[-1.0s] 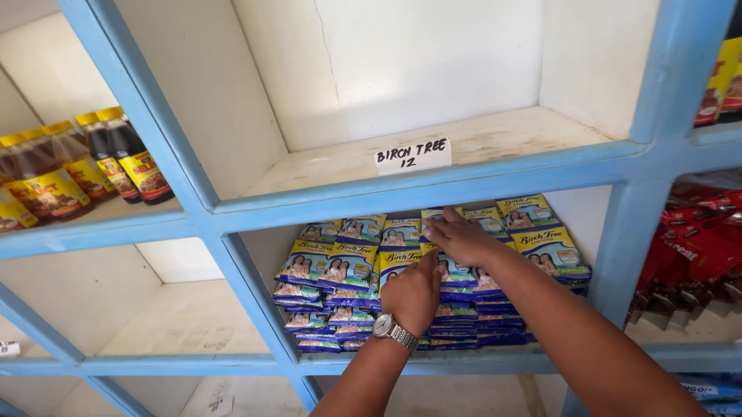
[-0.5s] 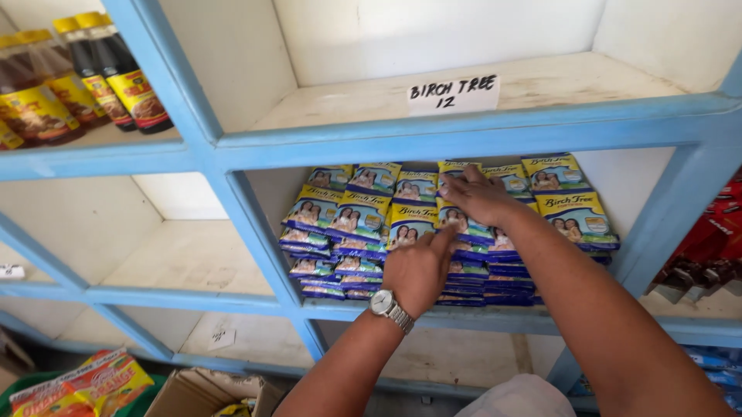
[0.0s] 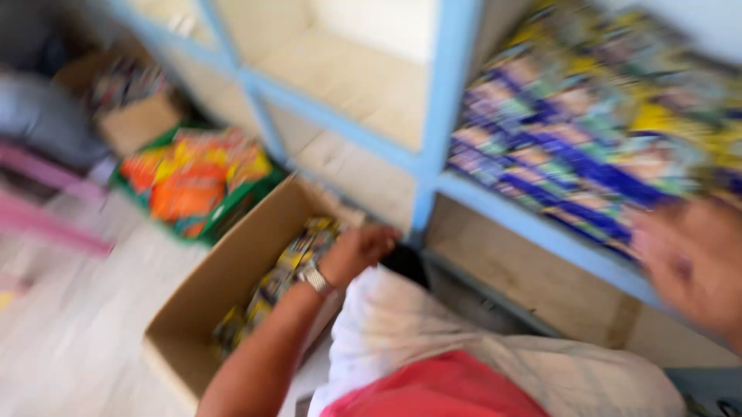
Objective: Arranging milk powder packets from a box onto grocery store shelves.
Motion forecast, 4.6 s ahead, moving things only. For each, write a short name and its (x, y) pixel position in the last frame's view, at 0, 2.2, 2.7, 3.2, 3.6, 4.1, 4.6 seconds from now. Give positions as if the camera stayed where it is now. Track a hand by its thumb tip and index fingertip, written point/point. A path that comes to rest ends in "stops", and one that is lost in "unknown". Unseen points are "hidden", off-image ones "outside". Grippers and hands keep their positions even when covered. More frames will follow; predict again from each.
yellow and blue Birch Tree twin sachet: hidden (283, 294) (424, 274) (510, 256) (592, 216) (662, 112) (689, 95)
left hand: (385, 250)/(396, 238) (272, 296)/(267, 285) (401, 269)/(408, 240) (510, 223)/(519, 203) (547, 251)/(557, 211) (599, 161)/(610, 131) (621, 146)/(667, 108)
right hand: (642, 244)/(629, 222) (513, 342)/(513, 330) (440, 265)/(440, 245) (544, 240)/(545, 209) (659, 176)/(635, 169) (735, 76)/(730, 81) outside

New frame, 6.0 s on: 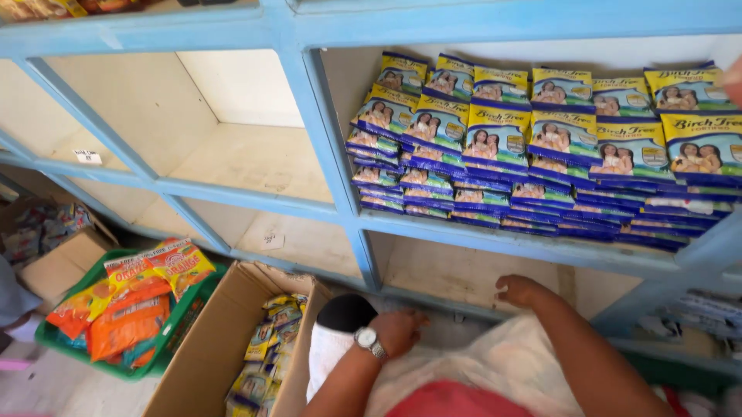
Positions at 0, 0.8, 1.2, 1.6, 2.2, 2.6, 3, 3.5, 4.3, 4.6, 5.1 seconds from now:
yellow and blue Birch Tree twin sachet: hidden hidden hidden hidden hidden hidden (284, 414) (251, 331) (389, 302) (427, 242) (444, 123)
left hand: (417, 335)/(426, 322) (422, 339)/(427, 327) (349, 330)/(362, 313) (271, 408)/(274, 401) outside/(295, 405) outside/(305, 410) outside/(289, 412) (264, 351)/(266, 345) (380, 301)/(365, 270) (405, 286)/(394, 254) (404, 175)/(400, 151)
right hand: (495, 298)/(497, 287) (500, 296)/(502, 287) (515, 310)/(514, 304) (540, 335)/(542, 325) (548, 314)/(549, 307) (550, 319)/(553, 314) (533, 337)/(532, 327) (342, 355)/(328, 327) (393, 295)/(381, 269) (437, 204)/(429, 190) (469, 72)/(472, 77)

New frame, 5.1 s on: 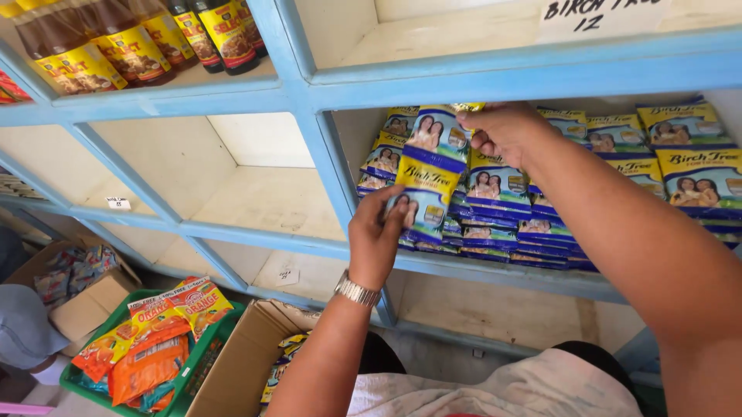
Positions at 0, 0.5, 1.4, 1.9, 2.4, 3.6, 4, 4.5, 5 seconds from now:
yellow and blue Birch Tree twin sachet: (432, 164) (449, 132) hidden hidden hidden hidden (433, 181) stops
yellow and blue Birch Tree twin sachet: hidden hidden hidden hidden outside (300, 307) (335, 339) (390, 320) (429, 292)
left hand: (402, 208)/(397, 188) (425, 154)/(427, 135) (278, 327)/(282, 317) outside outside (294, 346)/(292, 333) (327, 345)/(327, 330) (382, 322)/(384, 312) (412, 328)/(413, 314)
right hand: (456, 119)/(459, 122) (467, 76)/(467, 73) unknown

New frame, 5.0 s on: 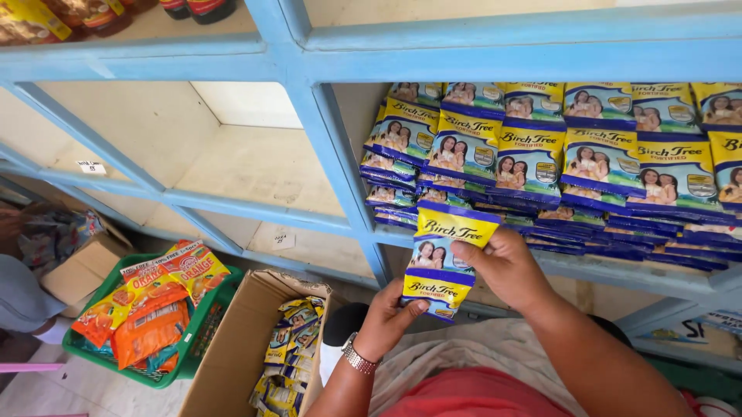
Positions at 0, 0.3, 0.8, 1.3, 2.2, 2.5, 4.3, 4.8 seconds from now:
yellow and blue Birch Tree twin sachet: (445, 264) (438, 230) (400, 124) (394, 106) (396, 120) (401, 111) hidden hidden
left hand: (425, 303)/(425, 288) (406, 275)/(406, 253) (372, 175)/(365, 159) (375, 140)/(372, 116) (386, 174)/(391, 140) (390, 167)/(396, 129) (274, 397)/(274, 387) (301, 411)/(302, 401)
right hand: (457, 250)/(447, 239) (455, 222)/(451, 224) (419, 95)/(417, 98) (417, 44)/(414, 57) (374, 103)/(373, 92) (382, 93)/(383, 82) (363, 324)/(344, 308) (309, 371)/(303, 365)

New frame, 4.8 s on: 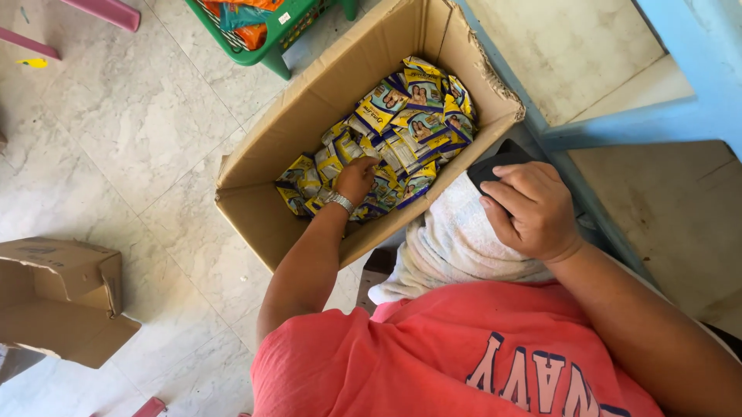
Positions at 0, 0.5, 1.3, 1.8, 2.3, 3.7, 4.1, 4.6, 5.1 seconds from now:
yellow and blue Birch Tree twin sachet: hidden (385, 150) (438, 132) (616, 199) (652, 238) (732, 277) outside outside outside
left hand: (371, 170)/(376, 161) (388, 165)/(400, 156) (393, 123)/(402, 119) (595, 222)/(618, 165) (640, 236)/(661, 211) (658, 265)/(666, 255) (694, 291)/(704, 276) outside outside
right hand: (486, 196)/(485, 187) (481, 196)/(482, 190) (451, 184)/(489, 110) (631, 226)/(646, 192) (675, 249)/(664, 232) outside outside outside unknown

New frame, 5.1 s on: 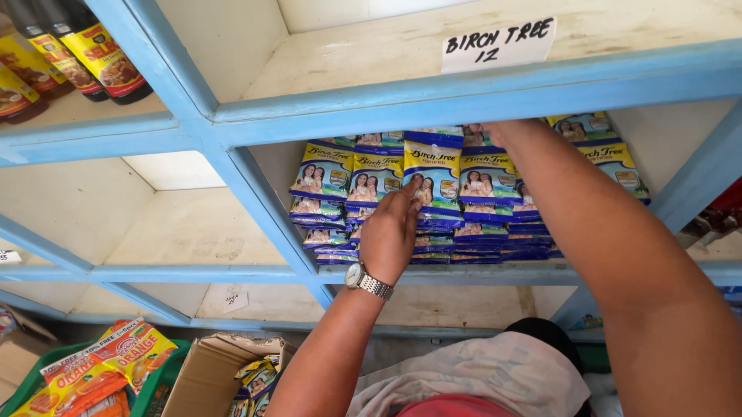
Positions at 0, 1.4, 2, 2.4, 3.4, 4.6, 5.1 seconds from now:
yellow and blue Birch Tree twin sachet: hidden hidden hidden hidden outside (358, 363) (407, 341)
left hand: (415, 204)/(419, 178) (223, 411)/(225, 402) outside outside outside (347, 359)/(345, 344) (390, 335)/(396, 329)
right hand: (465, 74)/(461, 89) (368, 350)/(350, 338) outside/(301, 412) (310, 410)/(299, 403) (303, 406)/(293, 399) (356, 355)/(353, 353) (410, 324)/(406, 326)

